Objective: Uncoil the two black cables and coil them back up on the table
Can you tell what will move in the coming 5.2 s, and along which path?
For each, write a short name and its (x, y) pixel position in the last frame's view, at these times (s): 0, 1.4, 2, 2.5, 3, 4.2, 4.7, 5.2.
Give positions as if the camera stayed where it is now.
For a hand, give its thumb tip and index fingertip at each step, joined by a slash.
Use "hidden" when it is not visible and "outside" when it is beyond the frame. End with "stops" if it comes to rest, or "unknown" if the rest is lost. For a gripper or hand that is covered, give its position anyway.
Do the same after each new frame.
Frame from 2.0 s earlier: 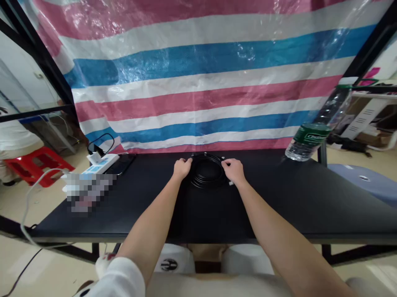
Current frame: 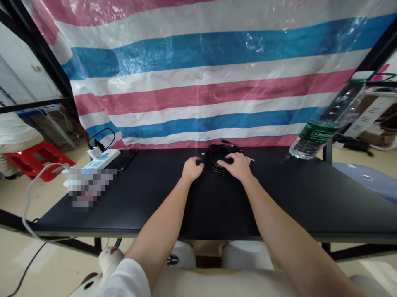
black cable: hidden (195, 141) (195, 144) (196, 145) (201, 143) (209, 142) (204, 145) (212, 144)
right hand: (214, 162)/(221, 163) (244, 149)/(241, 151) (270, 148)/(265, 155) (286, 156)/(274, 158) unknown

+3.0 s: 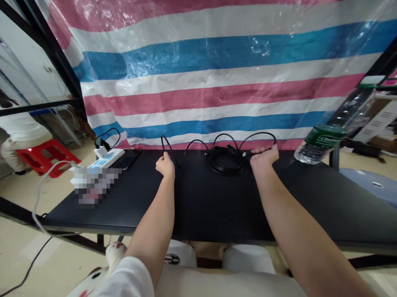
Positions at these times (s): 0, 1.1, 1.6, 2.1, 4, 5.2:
black cable: (205, 145) (213, 145) (208, 147) (215, 146) hidden (185, 156)
left hand: (163, 154)/(170, 158) (169, 152)/(176, 156) (176, 150)/(181, 154) (182, 151)/(185, 152) unknown

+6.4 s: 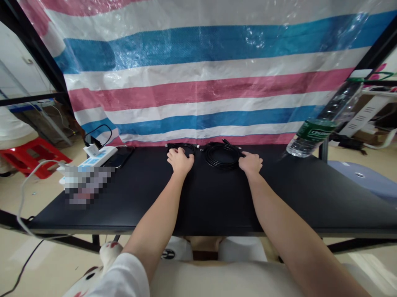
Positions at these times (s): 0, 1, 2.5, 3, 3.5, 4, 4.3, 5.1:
black cable: hidden (226, 150) (217, 139) (206, 136) (212, 138) (208, 140) (214, 137) (210, 140)
left hand: (189, 155)/(185, 153) (199, 159)/(197, 154) (209, 150)/(208, 162) (166, 144)/(171, 149) (143, 151)/(144, 154) (152, 149)/(148, 151) (164, 149)/(166, 143) (144, 141)/(154, 150)
right hand: (239, 156)/(238, 152) (238, 153)/(240, 147) (216, 152)/(217, 154) (239, 153)/(244, 153) (283, 152)/(277, 156) (280, 144)/(270, 155) (280, 140)/(265, 153) (287, 143)/(275, 154)

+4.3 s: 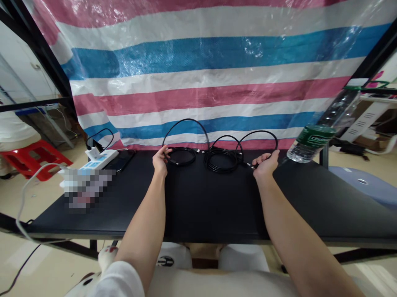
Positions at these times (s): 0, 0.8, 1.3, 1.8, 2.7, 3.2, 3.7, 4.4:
black cable: (214, 142) (211, 145) (210, 144) (213, 144) (214, 149) (211, 148) (211, 154) (204, 158)
left hand: (164, 154)/(167, 147) (145, 145)/(155, 154) (157, 148)/(160, 151) (172, 149)/(169, 142) (182, 146)/(182, 157) (185, 148)/(185, 162) unknown
right hand: (280, 146)/(265, 158) (287, 149)/(275, 159) (235, 150)/(253, 154) (250, 146)/(249, 151) (224, 146)/(230, 154) (212, 157)/(225, 157) (216, 150)/(224, 159) (206, 160)/(215, 159)

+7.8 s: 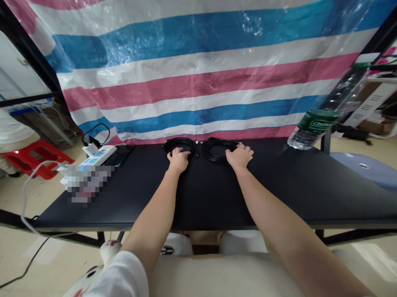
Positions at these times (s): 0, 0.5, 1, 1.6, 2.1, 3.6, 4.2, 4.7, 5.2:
black cable: hidden hidden (224, 144) (221, 147) (224, 147) (193, 143) (212, 134) (207, 140) (202, 140)
left hand: (185, 158)/(192, 155) (188, 153)/(186, 147) (199, 154)/(196, 149) (191, 153)/(193, 151) (190, 153)/(192, 151) (162, 142)/(165, 151) (158, 141)/(158, 146) unknown
right hand: (227, 150)/(233, 146) (236, 148)/(234, 146) (239, 143)/(236, 143) (235, 143)/(232, 143) (235, 146)/(233, 146) (228, 151)/(234, 145) (256, 145)/(255, 144) (263, 146)/(263, 147) (241, 148)/(243, 145)

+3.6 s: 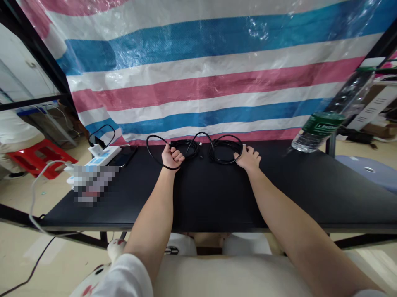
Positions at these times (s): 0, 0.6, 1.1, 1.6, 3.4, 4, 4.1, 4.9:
black cable: (197, 144) (217, 136) (211, 142) (207, 141) (218, 141) (218, 148) (215, 148) (209, 153)
left hand: (168, 143)/(170, 152) (163, 142)/(163, 147) unknown
right hand: (233, 153)/(238, 147) (261, 147)/(260, 146) (268, 148)/(268, 149) (246, 150)/(248, 147) (220, 146)/(233, 149) (228, 138)/(235, 153) (218, 146)/(228, 156) (215, 148)/(221, 155)

